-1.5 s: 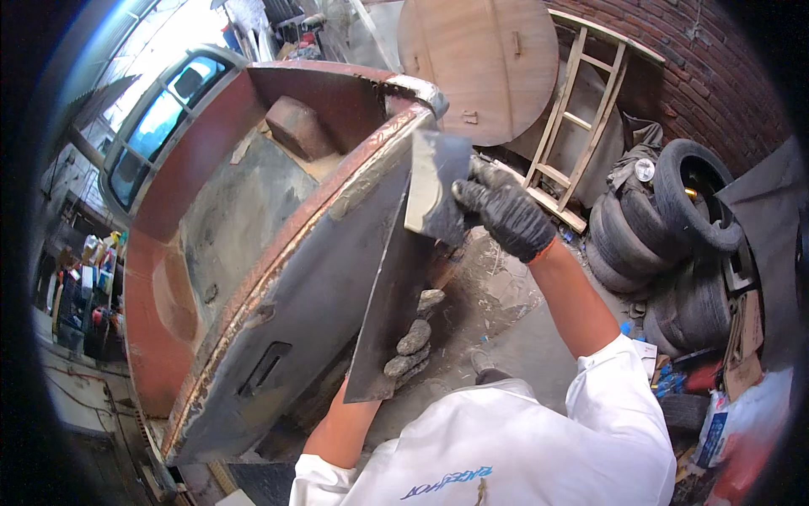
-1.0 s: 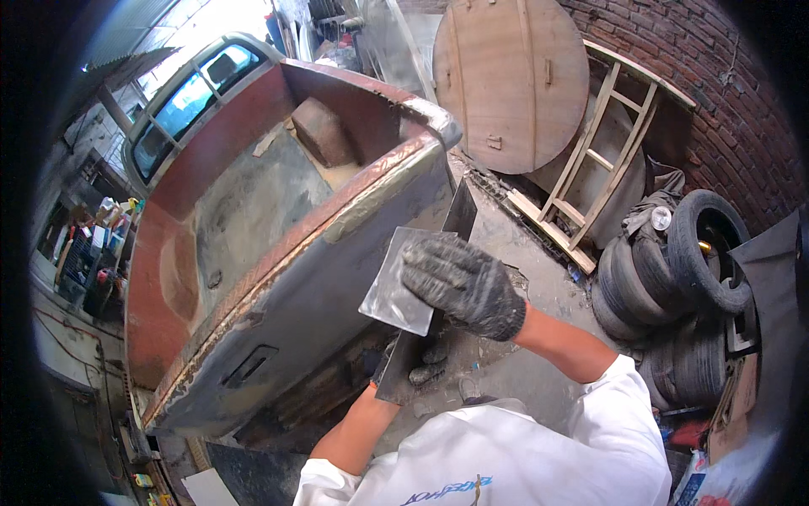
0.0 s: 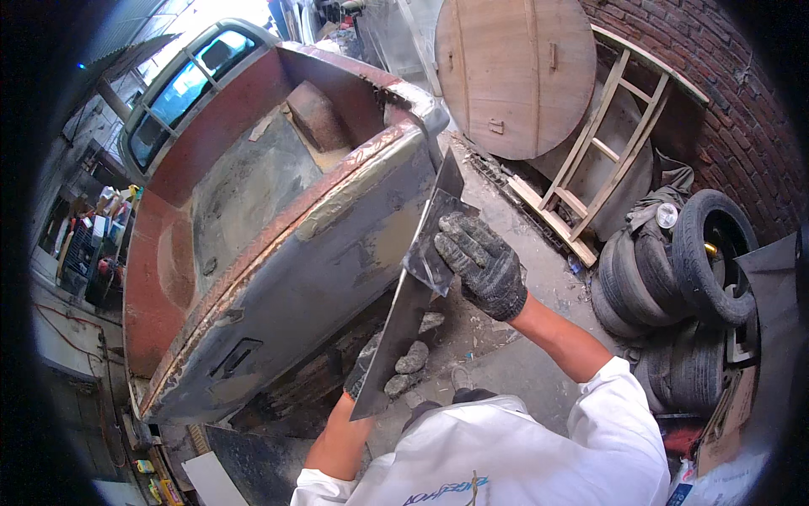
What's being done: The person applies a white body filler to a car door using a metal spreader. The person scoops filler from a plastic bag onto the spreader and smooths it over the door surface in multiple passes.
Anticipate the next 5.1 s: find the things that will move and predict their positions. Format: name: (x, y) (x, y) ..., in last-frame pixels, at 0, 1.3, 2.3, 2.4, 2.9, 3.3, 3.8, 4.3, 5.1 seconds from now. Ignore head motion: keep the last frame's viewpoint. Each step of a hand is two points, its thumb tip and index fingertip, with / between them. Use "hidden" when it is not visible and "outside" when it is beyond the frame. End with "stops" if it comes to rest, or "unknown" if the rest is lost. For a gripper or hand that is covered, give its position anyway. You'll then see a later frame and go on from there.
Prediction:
long dark metal spreader blade: (410, 293) (367, 211) (373, 212) (374, 213) (373, 212) (369, 209) (377, 221) (414, 263) (369, 348)
small shiny metal spreader: (436, 243) (428, 220) (422, 222) (423, 223) (426, 229) (421, 225) (426, 229) (536, 279) (447, 156)
left hand: (392, 323)/(430, 318) (337, 259)/(357, 226) (355, 261)/(369, 233) (356, 262)/(371, 234) (345, 274)/(365, 239) (342, 263)/(362, 233) (361, 268)/(374, 240) (378, 340)/(388, 294) (359, 380)/(374, 377)
right hand: (463, 262)/(441, 243) (441, 185)/(415, 155) (434, 198)/(417, 173) (434, 201)/(418, 176) (440, 198)/(414, 174) (432, 196)/(407, 172) (435, 206)/(417, 183) (546, 248)/(554, 236) (459, 145)/(466, 144)

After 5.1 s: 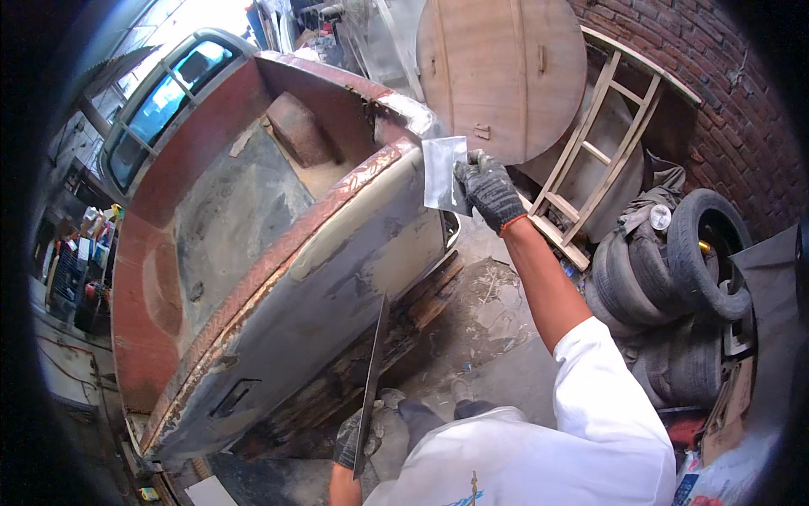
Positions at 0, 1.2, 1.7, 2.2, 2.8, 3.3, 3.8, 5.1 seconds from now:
long dark metal spreader blade: (373, 379) (374, 392) (373, 396) (374, 399) (372, 401) (368, 407) (366, 400) (214, 460)
small shiny metal spreader: (446, 175) (404, 211) (383, 230) (375, 237) (351, 263) (322, 293) (380, 342) (330, 395)
left hand: (365, 413)/(380, 407) (368, 428)/(378, 418) (364, 431)/(377, 421) (361, 431)/(371, 426) (364, 436)/(375, 424) (359, 435)/(373, 425) (356, 428)/(377, 420) (261, 456)/(255, 451)
right hand: (460, 163)/(466, 160) (415, 201)/(420, 200) (396, 219)/(402, 221) (389, 230)/(393, 230) (361, 251)/(370, 247) (330, 282)/(339, 275) (403, 362)/(378, 353) (339, 393)/(345, 384)

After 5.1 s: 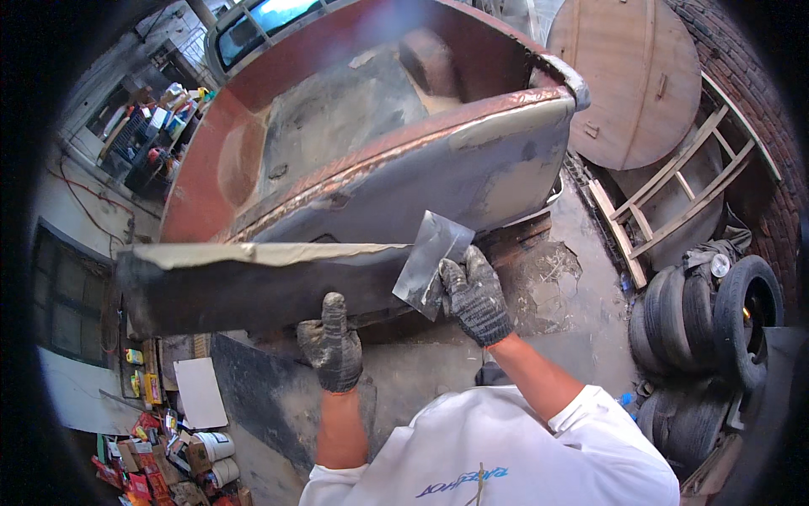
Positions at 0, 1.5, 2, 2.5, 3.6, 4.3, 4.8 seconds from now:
long dark metal spreader blade: (272, 288) (209, 339) (237, 343) (228, 354) (315, 392) (377, 358) (431, 402)
small shiny metal spreader: (432, 263) (339, 326) (280, 285) (345, 338) (433, 368) (483, 268) (461, 246)
left hand: (333, 298)/(326, 294) (265, 370)/(267, 365) (295, 384)/(290, 380) (305, 391)/(309, 391) (377, 431)/(370, 420) (390, 412)/(376, 393) (437, 428)/(460, 408)
right hand: (444, 262)/(450, 258) (347, 327)/(348, 319) (304, 312)/(301, 295) (356, 339)/(361, 331) (444, 378)/(435, 368) (501, 282)/(489, 266) (478, 247)/(472, 239)

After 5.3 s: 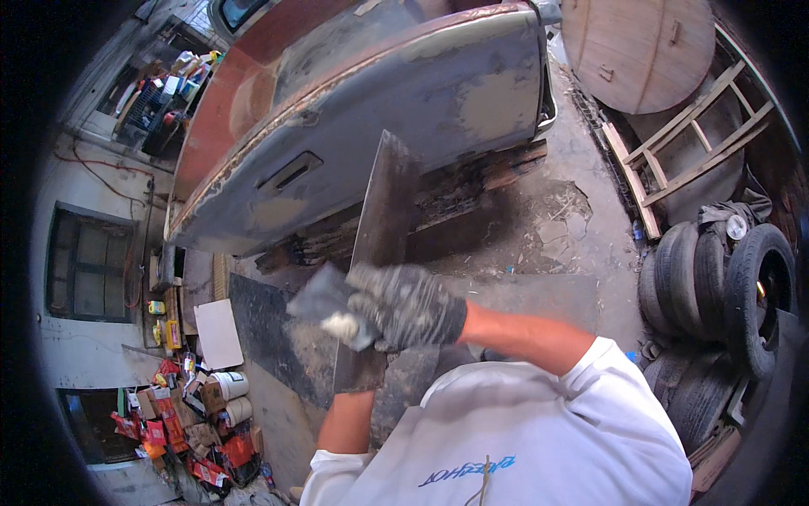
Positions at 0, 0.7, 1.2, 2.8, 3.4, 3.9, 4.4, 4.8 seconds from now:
long dark metal spreader blade: (377, 253) (280, 224) (252, 200) (274, 228) (307, 250) (268, 260) (343, 314) (405, 274)
small shiny metal spreader: (331, 306) (441, 258) (427, 249) (436, 247) (364, 54) (419, 292) (467, 286) (528, 301)
left hand: (370, 301)/(374, 286) (306, 263)/(285, 256) (321, 265)/(286, 266) (298, 270)/(285, 264) (336, 302)/(317, 290) (275, 286)/(273, 273) (334, 329)/(332, 331) (397, 279)/(391, 279)
right hand: (363, 313)/(358, 293) (440, 277)/(464, 248) (427, 262)/(453, 235) (436, 257)/(447, 229) (370, 97)/(379, 64) (427, 287)/(417, 279) (478, 290)/(478, 282) (534, 304)/(533, 306)

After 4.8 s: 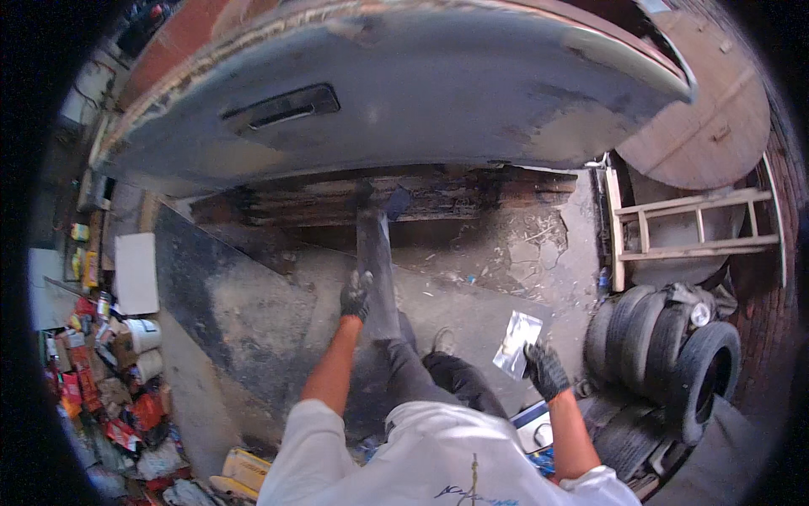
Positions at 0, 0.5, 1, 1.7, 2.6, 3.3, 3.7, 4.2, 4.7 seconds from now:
long dark metal spreader blade: (377, 272) (328, 224) (314, 208) stops
small shiny metal spreader: (518, 344) (497, 335) (484, 335) (504, 353) (535, 231) (569, 352) (585, 335) (542, 383) hidden
small dark metal spreader: hidden (399, 206) (399, 206) (407, 209) (431, 309) (510, 384) (521, 351) (468, 378) (466, 452)
left hand: (364, 273)/(354, 270) (322, 232)/(312, 225) (327, 211)/(318, 199) (388, 212)/(383, 206) (393, 299)/(384, 287) (476, 355)/(462, 326) (483, 327)/(465, 291) (417, 364)/(411, 333) (434, 439)/(457, 389)
right hand: (526, 350)/(521, 350) (504, 340)/(506, 341) (493, 335)/(495, 342) (508, 365)/(506, 363) (534, 263)/(530, 235) (573, 384)/(578, 368) (599, 348)/(603, 322) (581, 375)/(583, 353) (437, 340)/(406, 319)

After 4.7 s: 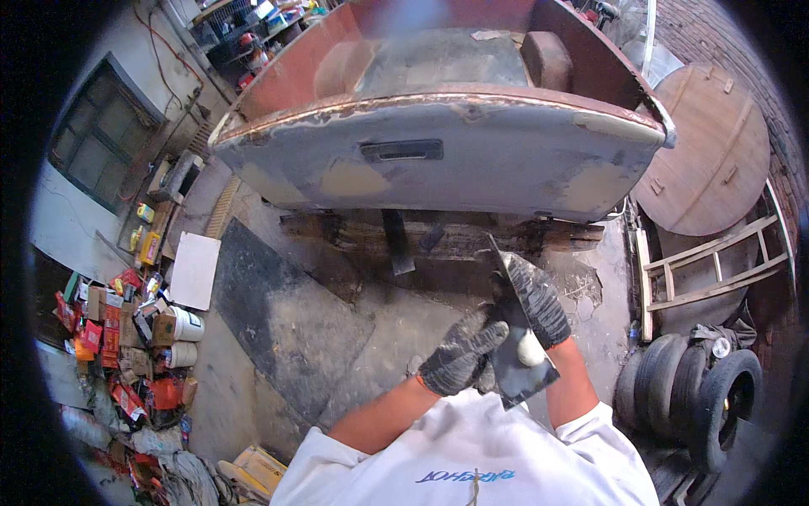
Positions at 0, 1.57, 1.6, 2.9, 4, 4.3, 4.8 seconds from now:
small shiny metal spreader: hidden (371, 181) (375, 180) (393, 146) (386, 148) (382, 164) (337, 184)
small dark metal spreader: (521, 354) (303, 139) (299, 135) (277, 148) (279, 148) (282, 143) (301, 140)
left hand: (502, 329)/(515, 312) (284, 169)/(274, 153) (277, 162)/(266, 148) (261, 159)/(264, 144) (270, 156)/(264, 142) (274, 154)/(267, 140) (285, 154)/(294, 138)
right hand: (506, 265)/(488, 260) (369, 193)/(372, 178) (377, 182)/(385, 172) (390, 137)/(397, 147) (380, 139)/(395, 152) (389, 161)/(394, 168) (336, 186)/(355, 191)

